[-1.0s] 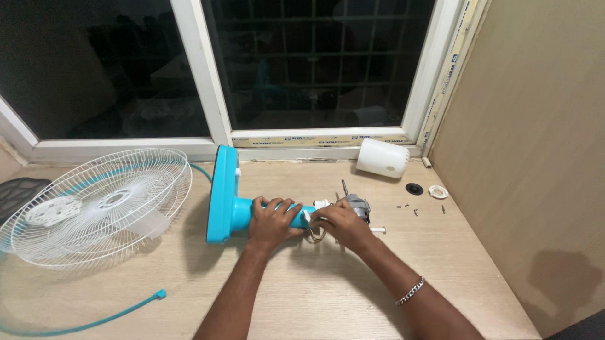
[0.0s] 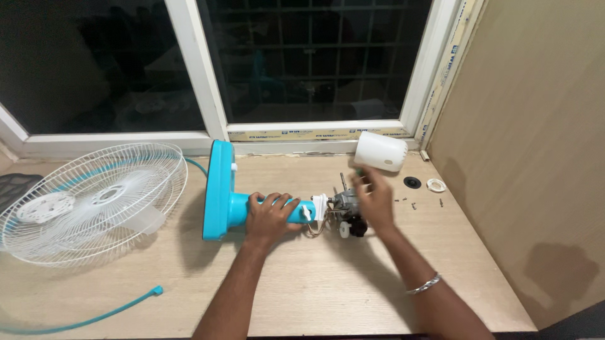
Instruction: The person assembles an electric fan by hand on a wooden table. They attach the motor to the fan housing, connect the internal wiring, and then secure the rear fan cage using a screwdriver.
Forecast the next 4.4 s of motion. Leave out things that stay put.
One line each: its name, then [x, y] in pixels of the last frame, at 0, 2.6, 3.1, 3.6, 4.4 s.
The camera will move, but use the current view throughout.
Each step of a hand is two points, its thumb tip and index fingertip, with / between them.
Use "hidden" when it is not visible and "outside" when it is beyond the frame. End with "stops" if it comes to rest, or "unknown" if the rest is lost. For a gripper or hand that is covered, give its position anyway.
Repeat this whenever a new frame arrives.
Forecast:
turquoise fan stand with motor: [244, 210] [248, 201] [249, 196] [249, 188] [245, 191]
green screwdriver: [364, 179] [421, 224] stops
left hand: [300, 229]/[297, 200] [319, 207]/[311, 186] [317, 203]/[314, 181] [314, 203]/[313, 183] [312, 203]/[308, 188]

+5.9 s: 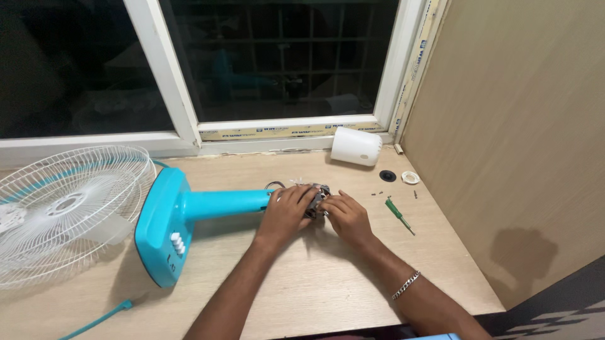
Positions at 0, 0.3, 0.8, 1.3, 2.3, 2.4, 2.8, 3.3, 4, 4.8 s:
turquoise fan stand with motor: [217, 203] [222, 196] [222, 193] [223, 190] [222, 193] [222, 193] [222, 196] [222, 193] stops
round white perforated motor cover: [8, 218] [8, 218] [8, 218] [8, 218] [26, 238] [21, 237] [67, 124] [337, 203] [323, 198] [321, 203]
left hand: [310, 224]/[315, 187] [311, 222]/[320, 184] [98, 133]/[90, 124] [61, 235]/[43, 226] [65, 252]/[38, 245] [56, 252]/[33, 244] [60, 144]/[49, 141] [315, 201]/[315, 190] [313, 208]/[305, 186] [293, 206]/[294, 184]
right hand: [327, 209]/[322, 204] [328, 210]/[321, 206] [330, 209]/[323, 202] [323, 216]/[323, 205] [328, 209]/[324, 201] [328, 208]/[324, 200] [324, 209]/[322, 199] [316, 206]/[322, 188] [325, 202]/[334, 189] [322, 205]/[325, 190]

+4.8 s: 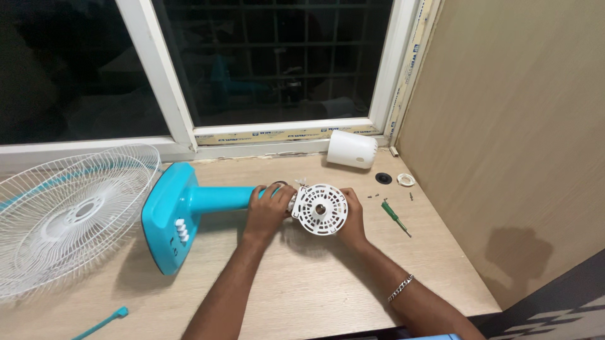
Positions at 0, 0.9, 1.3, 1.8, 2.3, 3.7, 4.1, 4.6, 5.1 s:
left hand: [293, 211]/[293, 189] [292, 214]/[292, 192] [291, 224]/[298, 184] [321, 234]/[319, 185] [318, 218]/[321, 198] [323, 214]/[323, 200] stops

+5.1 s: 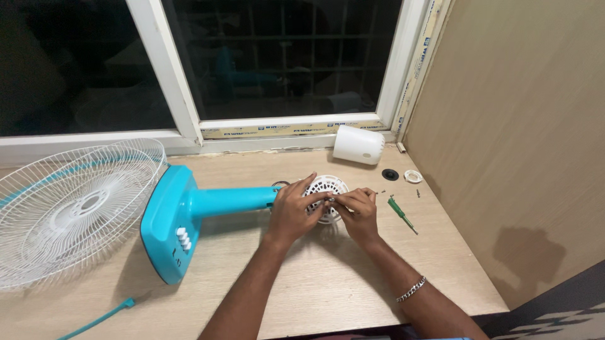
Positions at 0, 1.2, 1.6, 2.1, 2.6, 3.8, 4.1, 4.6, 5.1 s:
small metal screw: [383, 192] [383, 192] [383, 192] [383, 192] [383, 192] hidden hidden hidden [342, 191]
right hand: [333, 204]/[332, 196] [331, 204]/[330, 198] [331, 204]/[330, 196] [330, 204]/[330, 197] [336, 203]/[336, 192] [386, 188]/[384, 192] [386, 187]/[390, 188] [372, 185]/[377, 182] [345, 193]/[341, 192]

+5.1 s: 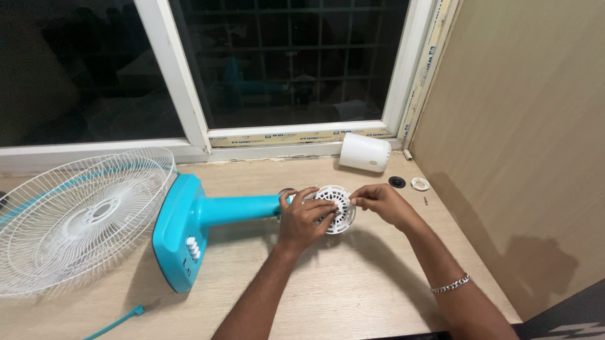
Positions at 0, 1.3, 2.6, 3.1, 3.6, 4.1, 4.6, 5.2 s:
small metal screw: [351, 199] [344, 206] [345, 206] [343, 207] [342, 208] [344, 207] hidden hidden
right hand: [354, 201]/[349, 200] [345, 207]/[347, 206] [349, 207]/[349, 205] [348, 210]/[346, 206] [345, 213]/[348, 208] [346, 212]/[349, 206] [347, 234]/[351, 186] [335, 236]/[346, 185]

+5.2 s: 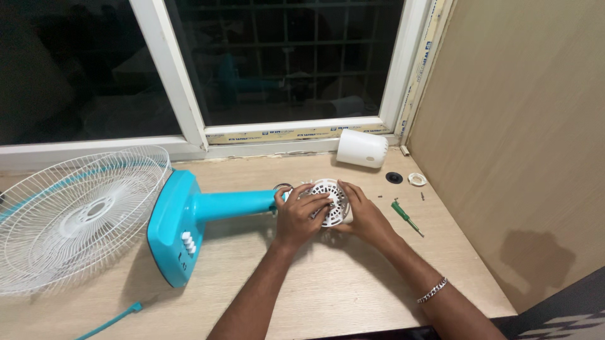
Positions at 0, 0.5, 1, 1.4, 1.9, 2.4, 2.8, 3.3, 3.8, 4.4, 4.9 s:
green screwdriver: [406, 216] [406, 216] [406, 216] [406, 216] [398, 212] [395, 194] [363, 198] [359, 197] [358, 200] [344, 201] [345, 201]
right hand: [330, 231]/[341, 181] [334, 232]/[343, 183] [344, 206]/[343, 199] [340, 205]/[344, 199] [385, 199]/[400, 193] [390, 200]/[394, 195] [359, 204]/[363, 192] [351, 201]/[363, 192] [348, 204]/[362, 193] [344, 210]/[341, 198] [347, 208]/[344, 197]

